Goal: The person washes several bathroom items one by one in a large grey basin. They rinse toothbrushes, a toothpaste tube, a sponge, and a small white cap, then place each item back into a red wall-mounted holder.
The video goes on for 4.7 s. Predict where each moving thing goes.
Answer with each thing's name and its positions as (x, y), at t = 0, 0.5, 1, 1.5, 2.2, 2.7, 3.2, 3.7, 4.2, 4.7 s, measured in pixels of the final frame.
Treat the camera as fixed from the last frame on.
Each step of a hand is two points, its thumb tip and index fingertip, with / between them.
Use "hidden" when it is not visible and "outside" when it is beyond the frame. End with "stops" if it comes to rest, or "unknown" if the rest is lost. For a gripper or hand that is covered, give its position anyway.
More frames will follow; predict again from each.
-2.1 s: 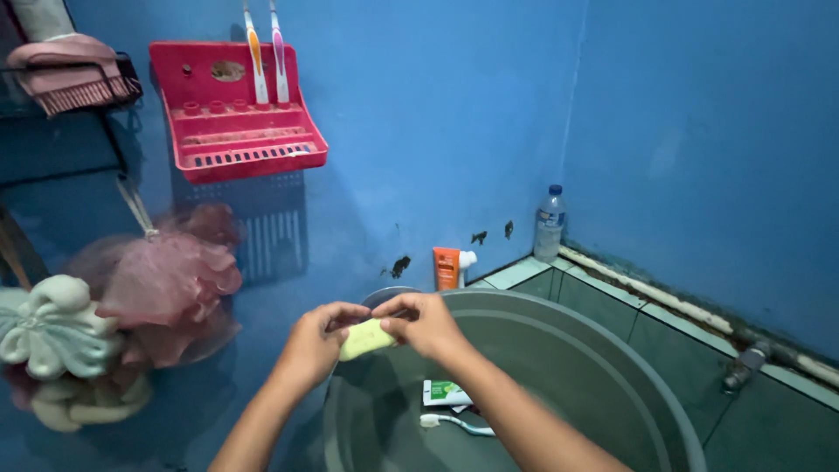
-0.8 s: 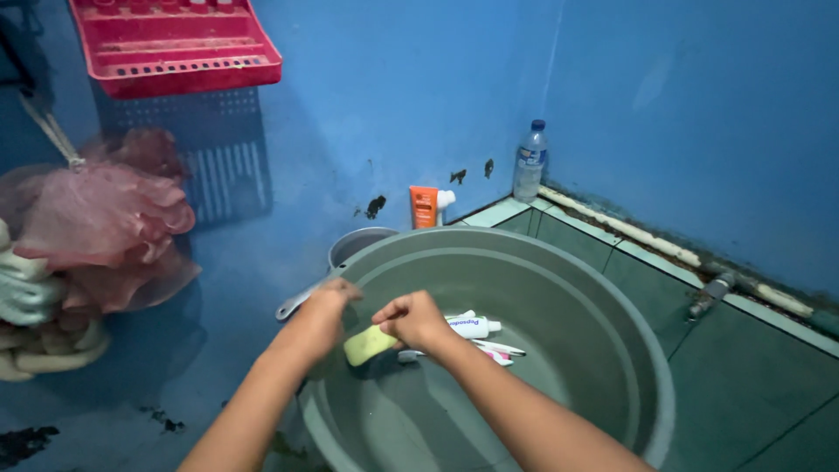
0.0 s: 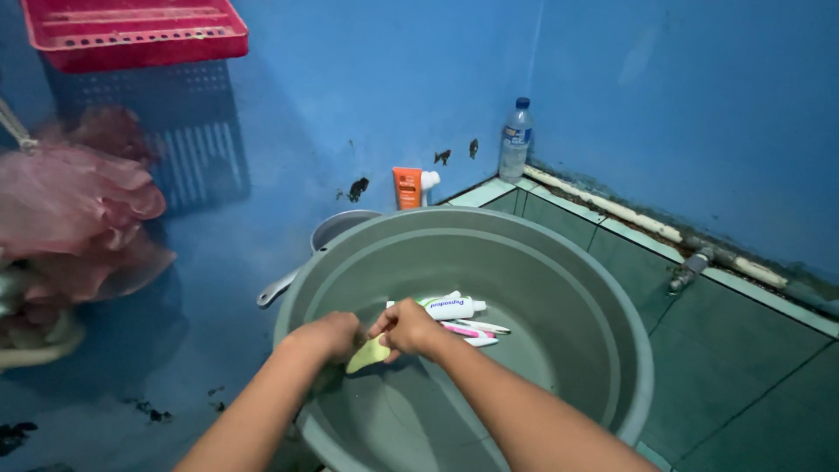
pale yellow soap bar: (370, 353) (376, 359) (378, 368) (379, 373) (376, 377) (376, 377) hidden hidden hidden hidden
left hand: (349, 355)/(363, 346) (352, 362)/(368, 351) (351, 371)/(358, 369) (339, 374)/(359, 362) (362, 322)/(370, 315) (335, 263)/(339, 249) (283, 206)/(284, 186) (220, 151)/(219, 128) (184, 102)/(166, 63) (170, 66)/(150, 16)
right hand: (383, 340)/(374, 336) (393, 352)/(381, 344) (392, 377)/(373, 356) (395, 375)/(378, 354) (369, 318)/(355, 309) (347, 263)/(336, 248) (292, 207)/(280, 185) (231, 143)/(215, 115) (178, 73)/(161, 52) (160, 30)/(146, 8)

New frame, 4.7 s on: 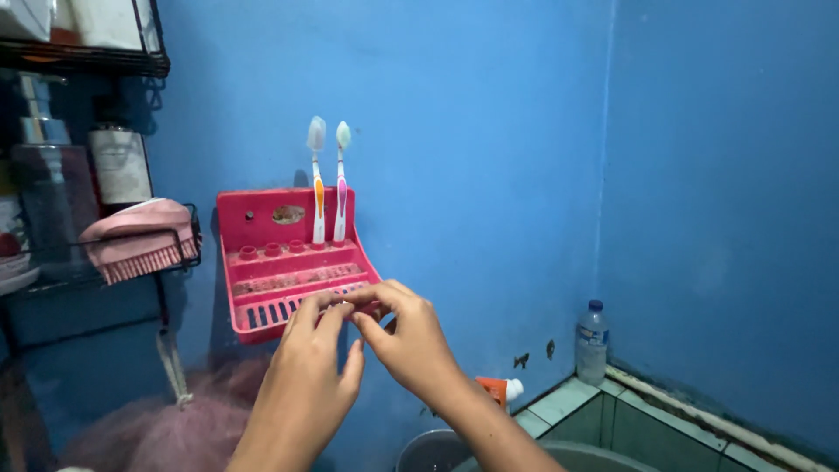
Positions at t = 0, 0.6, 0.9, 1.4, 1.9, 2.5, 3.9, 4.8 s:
small white round cap: (356, 301) (356, 301) (356, 301) (350, 299) (354, 298) (356, 299) (395, 415) outside
left hand: (358, 342)/(349, 304) (355, 333)/(319, 258) (358, 334)/(327, 262) (364, 323)/(338, 273) (363, 327)/(338, 276) (346, 311)/(340, 293) (385, 415)/(376, 395) outside/(412, 469)
right hand: (354, 313)/(346, 297) (363, 295)/(359, 281) (360, 297)/(365, 301) (359, 296)/(357, 287) (364, 295)/(362, 280) (370, 305)/(354, 292) (407, 410)/(403, 388) outside/(430, 462)

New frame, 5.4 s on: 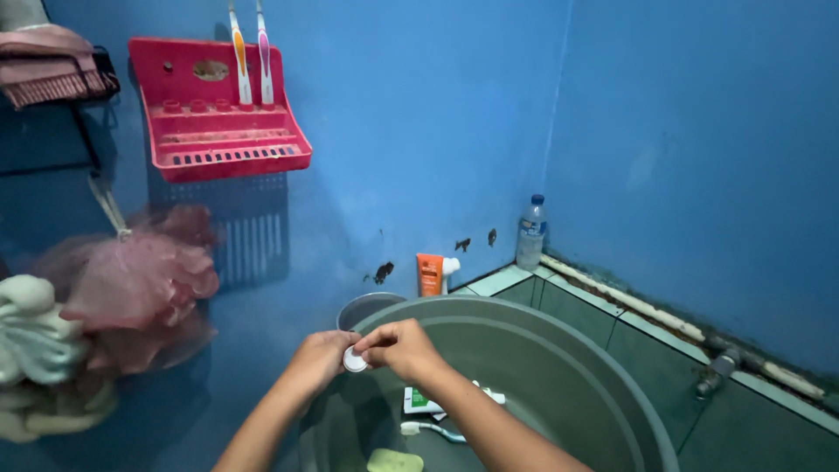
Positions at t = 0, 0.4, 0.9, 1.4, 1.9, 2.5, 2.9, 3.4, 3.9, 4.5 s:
small white round cap: (354, 359) (366, 381) (380, 388) (389, 405) (397, 430) (398, 447) (392, 454) (392, 454) (392, 454) hidden
left hand: (348, 339)/(364, 346) (333, 384)/(356, 360) (365, 393)/(373, 380) (365, 413)/(380, 400) (364, 433)/(372, 419) (364, 437)/(375, 427) (363, 437)/(378, 430) (378, 401)/(369, 399) (386, 368)/(377, 365) (348, 282)/(342, 275)
right hand: (367, 356)/(360, 349) (376, 375)/(370, 368) (391, 382)/(385, 373) (398, 400)/(387, 394) (400, 418)/(393, 418) (406, 437)/(396, 434) (409, 441)/(390, 427) (393, 402)/(381, 393) (387, 366)/(374, 357) (351, 280)/(342, 264)

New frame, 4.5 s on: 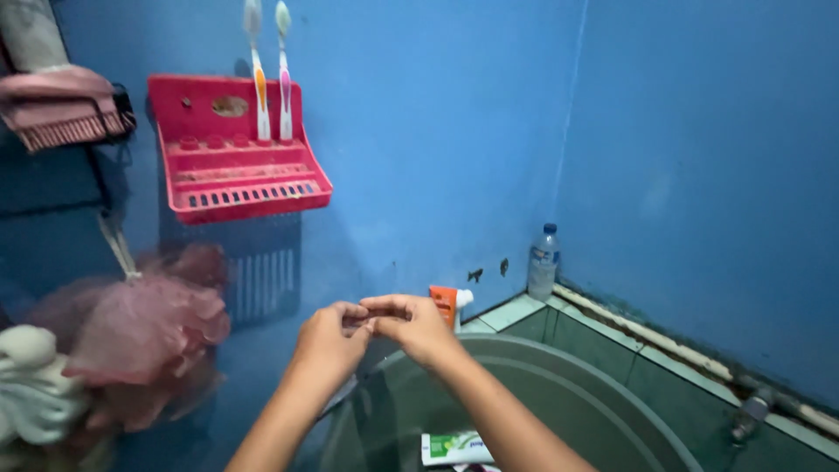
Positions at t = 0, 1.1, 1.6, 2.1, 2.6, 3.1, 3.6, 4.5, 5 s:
orange and white toothbrush with head cover: (260, 76) (260, 76) (260, 76) (260, 76) (260, 76) (280, 88) (284, 79) (279, 62) (288, 92)
left hand: (367, 323)/(359, 314) (283, 192)/(280, 171) (272, 146)/(244, 105) (280, 149)/(244, 99) (284, 151)/(253, 107) (281, 154)/(280, 122) (283, 141)/(282, 113) (288, 131)/(283, 97) (305, 159)/(297, 122)
right hand: (371, 321)/(360, 304) (287, 180)/(284, 168) (275, 140)/(275, 122) (281, 144)/(286, 120) (289, 148)/(290, 121) (280, 158)/(280, 129) (283, 140)/(278, 112) (283, 125)/(279, 101) (301, 152)/(301, 132)

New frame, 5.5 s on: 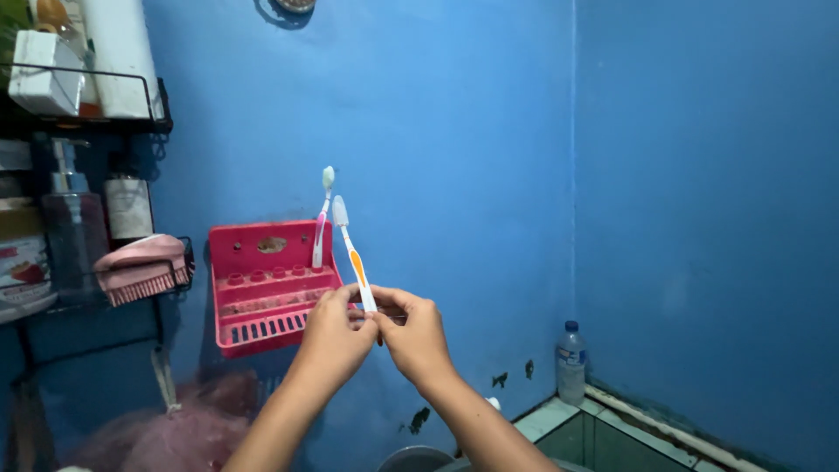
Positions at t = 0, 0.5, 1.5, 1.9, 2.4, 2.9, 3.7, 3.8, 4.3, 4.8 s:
orange and white toothbrush with head cover: (354, 257) (390, 283) (438, 394) (445, 435) outside outside outside outside outside outside
left hand: (371, 315)/(366, 288) (407, 342)/(397, 313) (467, 447)/(441, 406) outside/(456, 458) outside outside outside outside outside outside
right hand: (371, 313)/(364, 291) (405, 339)/(398, 316) (469, 446)/(458, 420) outside/(470, 460) outside outside outside outside outside outside

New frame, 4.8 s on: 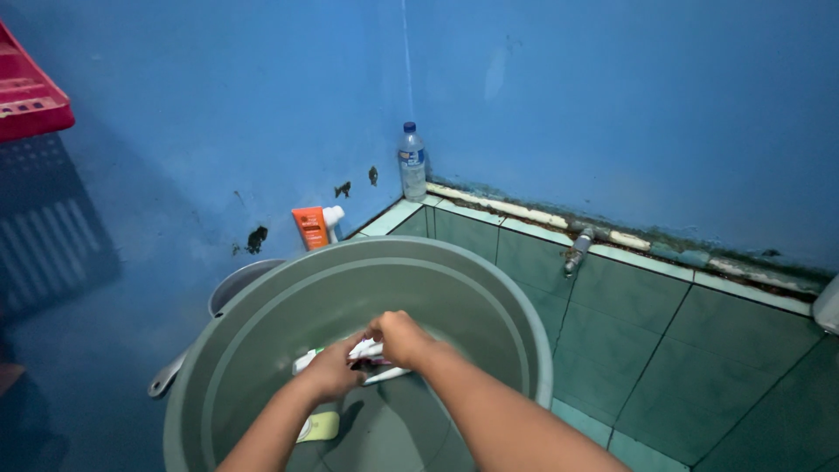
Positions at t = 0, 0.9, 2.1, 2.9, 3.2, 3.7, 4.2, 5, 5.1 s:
orange and white toothbrush with head cover: (351, 355) (344, 406) hidden hidden hidden hidden hidden hidden hidden
left hand: (362, 379)/(369, 331) (349, 339)/(342, 313) (136, 213)/(117, 174) outside outside outside (9, 94)/outside (2, 91)/outside outside
right hand: (385, 347)/(368, 335) (350, 322)/(339, 315) (100, 189)/(108, 184) outside outside outside outside outside outside

